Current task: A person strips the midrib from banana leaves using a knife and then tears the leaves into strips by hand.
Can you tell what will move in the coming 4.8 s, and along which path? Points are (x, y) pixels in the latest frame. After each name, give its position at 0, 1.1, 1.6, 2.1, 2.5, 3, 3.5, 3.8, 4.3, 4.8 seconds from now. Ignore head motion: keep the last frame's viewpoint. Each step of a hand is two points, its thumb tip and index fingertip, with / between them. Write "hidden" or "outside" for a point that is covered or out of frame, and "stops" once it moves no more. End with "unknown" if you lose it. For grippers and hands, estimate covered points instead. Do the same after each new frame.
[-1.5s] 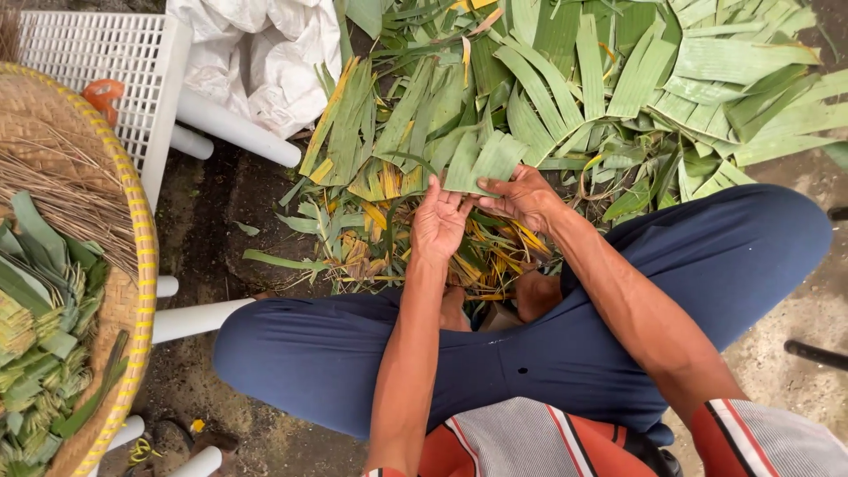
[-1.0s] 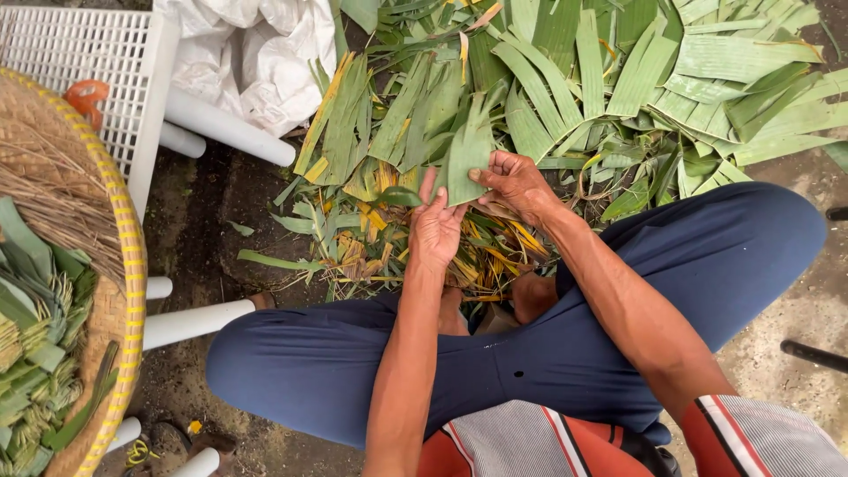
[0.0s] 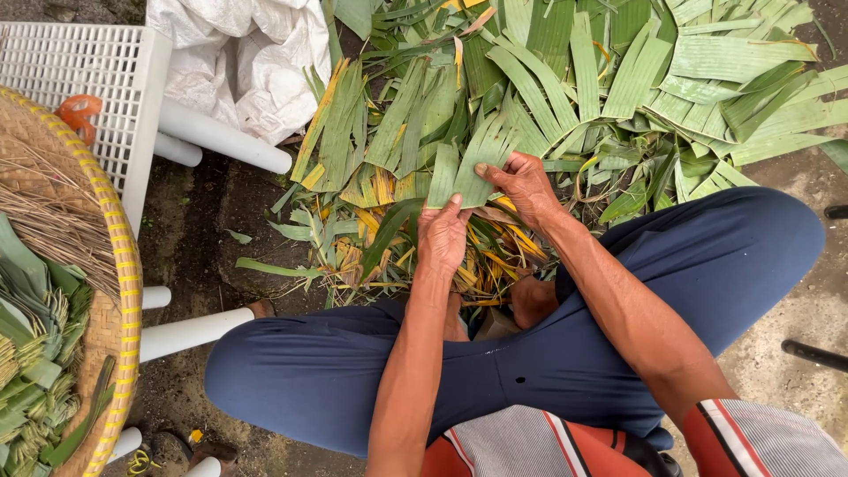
split green banana leaf piece: (466, 170) (461, 176) (461, 177) (461, 178) (460, 179) (463, 179) (457, 181) (451, 180) stops
left hand: (459, 197)/(444, 182) (459, 195)/(443, 181) (461, 196)/(445, 181) (461, 195)/(445, 181) (460, 195)/(446, 181) (464, 196)/(450, 181) (446, 199)/(444, 202) (446, 197)/(437, 188) (444, 195)/(433, 184) (444, 194)/(433, 182)
right hand: (481, 170)/(483, 167) (479, 181)/(480, 180) (478, 182)/(484, 186) (479, 184)/(481, 189) (475, 183)/(478, 190) (476, 181)/(477, 181) (640, 85)/(630, 93) (511, 138)/(500, 159) (477, 183)/(487, 145) (487, 155)/(475, 179)

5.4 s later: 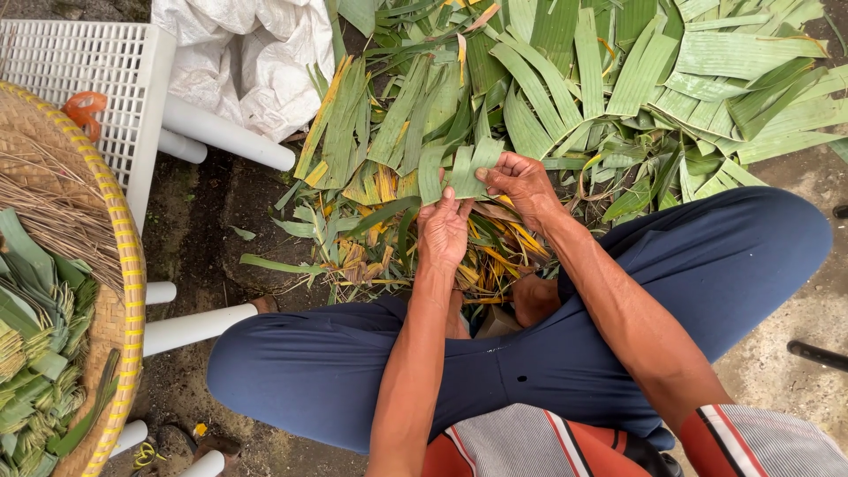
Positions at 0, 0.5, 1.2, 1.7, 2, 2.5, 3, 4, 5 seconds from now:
split green banana leaf piece: (457, 170) (457, 172) (438, 179) (455, 178) (449, 178) (436, 178) (438, 178) (456, 179) (448, 180)
left hand: (450, 190)/(441, 177) (445, 191)/(439, 173) (448, 193)/(447, 183) (463, 194)/(457, 188) (456, 196)/(447, 190) (453, 189)/(453, 186) (454, 193)/(450, 185) (464, 195)/(463, 184) (445, 188)/(453, 176)
right hand: (478, 172)/(483, 171) (474, 185)/(476, 175) (534, 142)/(530, 148) (478, 177)/(478, 166) (479, 179)/(482, 168) (550, 165)/(554, 158) (519, 177)/(515, 164) (482, 183)/(483, 178) (560, 135)/(556, 138)

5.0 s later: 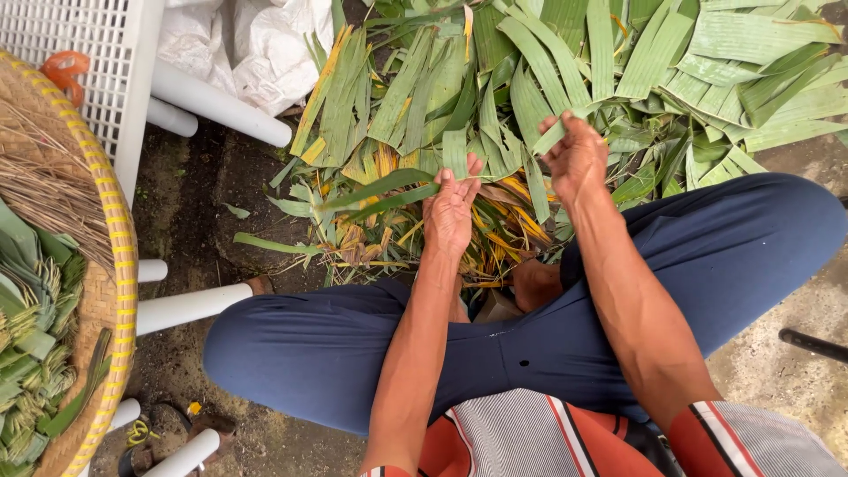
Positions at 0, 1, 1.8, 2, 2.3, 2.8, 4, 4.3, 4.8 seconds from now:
split green banana leaf piece: (448, 162) (467, 154) (469, 158) (423, 181) (431, 171) (453, 176) (431, 157) (409, 169) (422, 162)
bunch of narrow leaf strips: hidden hidden hidden hidden hidden hidden (529, 142) (599, 137) (517, 172)
left hand: (445, 171)/(453, 158) (455, 174)/(457, 165) (462, 168)/(464, 164) (435, 169)/(441, 161) (434, 168)/(441, 159) (461, 178)/(467, 173) (413, 169)/(415, 169) (393, 172)/(388, 172) (401, 168)/(399, 161)
right hand: (566, 116)/(561, 119) (483, 165)/(485, 165) (486, 165)/(486, 170) (564, 118)/(562, 128) (559, 116)/(547, 134) (481, 149)/(486, 171) (498, 150)/(511, 163) (593, 110)/(598, 119) (514, 145)/(507, 144)

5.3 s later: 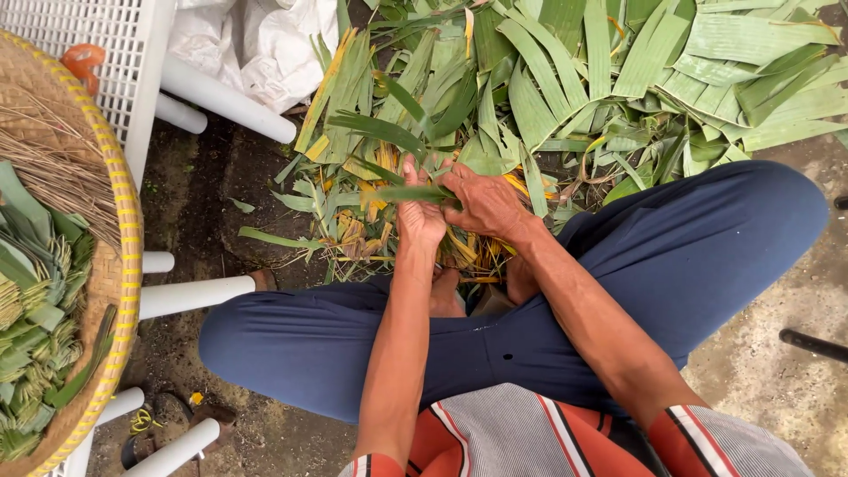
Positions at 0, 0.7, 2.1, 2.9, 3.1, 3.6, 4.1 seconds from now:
split green banana leaf piece: (401, 152) (445, 163) (461, 147) (463, 152) (445, 149) (453, 152) (456, 143)
bunch of narrow leaf strips: (417, 195) (491, 148) (503, 153) (519, 148) (518, 152) (560, 125) (534, 122)
left hand: (405, 165)/(409, 156) (427, 174)/(409, 172) (439, 169)/(451, 165) (449, 174)/(443, 163) (434, 173)/(435, 162) stops
right hand: (445, 206)/(446, 192) (458, 185)/(456, 180) (470, 185)/(471, 180) (482, 157)/(490, 159) (489, 155)/(498, 162) (530, 139)/(536, 138) (517, 135)/(503, 145)

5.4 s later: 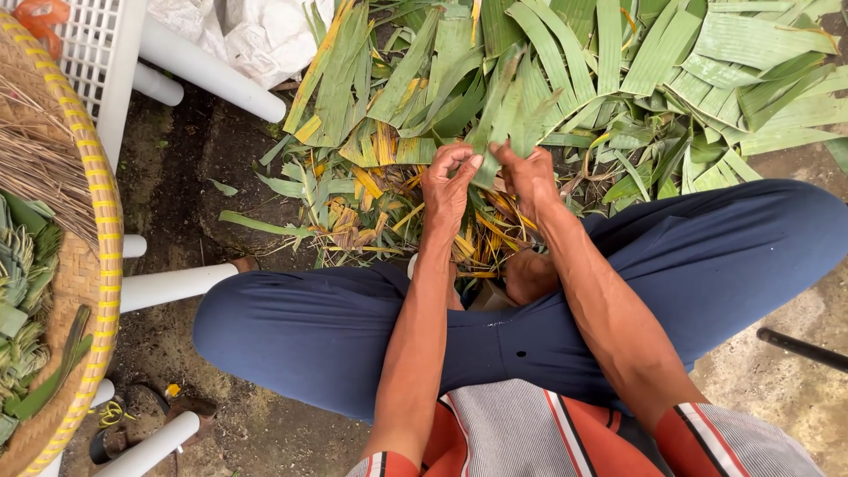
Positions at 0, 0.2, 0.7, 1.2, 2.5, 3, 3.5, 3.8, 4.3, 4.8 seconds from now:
split green banana leaf piece: (488, 139) (447, 135) (458, 149) (429, 154) (464, 158) (452, 143) (463, 160) (453, 128) hidden hidden
broad pale banana leaf section: (416, 73) (416, 73) (416, 73) (416, 73) (416, 73) (416, 73) (416, 73) (416, 73) (426, 140) (448, 128)
bunch of narrow leaf strips: (527, 126) (529, 143) (532, 138) (586, 121) (700, 112) (595, 135) (613, 118) (591, 115) (481, 136) (506, 141)
left hand: (475, 156)/(472, 152) (451, 148)/(452, 146) (462, 158)/(480, 171) (439, 159)/(447, 159) (529, 198)/(530, 206) (474, 147)/(470, 162) (447, 133)/(445, 160) (422, 120)/(440, 134) (386, 171)/(403, 147) (399, 178)/(395, 148)
right hand: (497, 147)/(500, 154) (518, 139)/(522, 148) (505, 142)/(514, 153) (590, 107)/(589, 123) (705, 87)/(682, 98) (591, 120)/(581, 130) (581, 120)/(562, 128) (577, 114)/(556, 122) (460, 149)/(450, 169) (441, 177)/(447, 165)

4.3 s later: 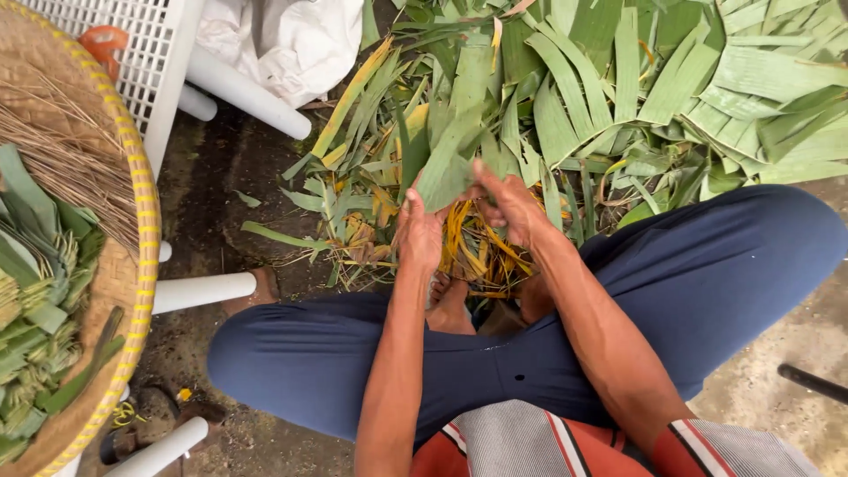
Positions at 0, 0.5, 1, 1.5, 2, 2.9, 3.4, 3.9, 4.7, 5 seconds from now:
broad pale banana leaf section: (448, 159) (470, 147) (464, 161) (467, 162) (471, 152) (470, 155) (473, 154) (474, 157) (476, 159) (478, 162)
bunch of narrow leaf strips: (501, 156) (525, 161) (520, 155) (536, 155) (536, 154) (533, 155) (531, 155) (530, 156) (537, 160) (538, 154)
left hand: (409, 188)/(426, 165) (421, 195)/(418, 166) (451, 197)/(422, 163) (464, 196)/(427, 157) (468, 194)/(425, 153) (474, 192)/(426, 149) (475, 192)/(429, 152) (476, 192)/(427, 152) (479, 196)/(433, 151) (482, 201)/(439, 151)
right hand: (480, 168)/(470, 187) (462, 194)/(468, 183) (479, 188)/(485, 179) (501, 169)/(497, 178) (497, 182)/(496, 171) (493, 190)/(493, 180) (495, 193)/(495, 193) (495, 195)/(501, 200) (493, 194)/(493, 191) (493, 184)/(493, 180)

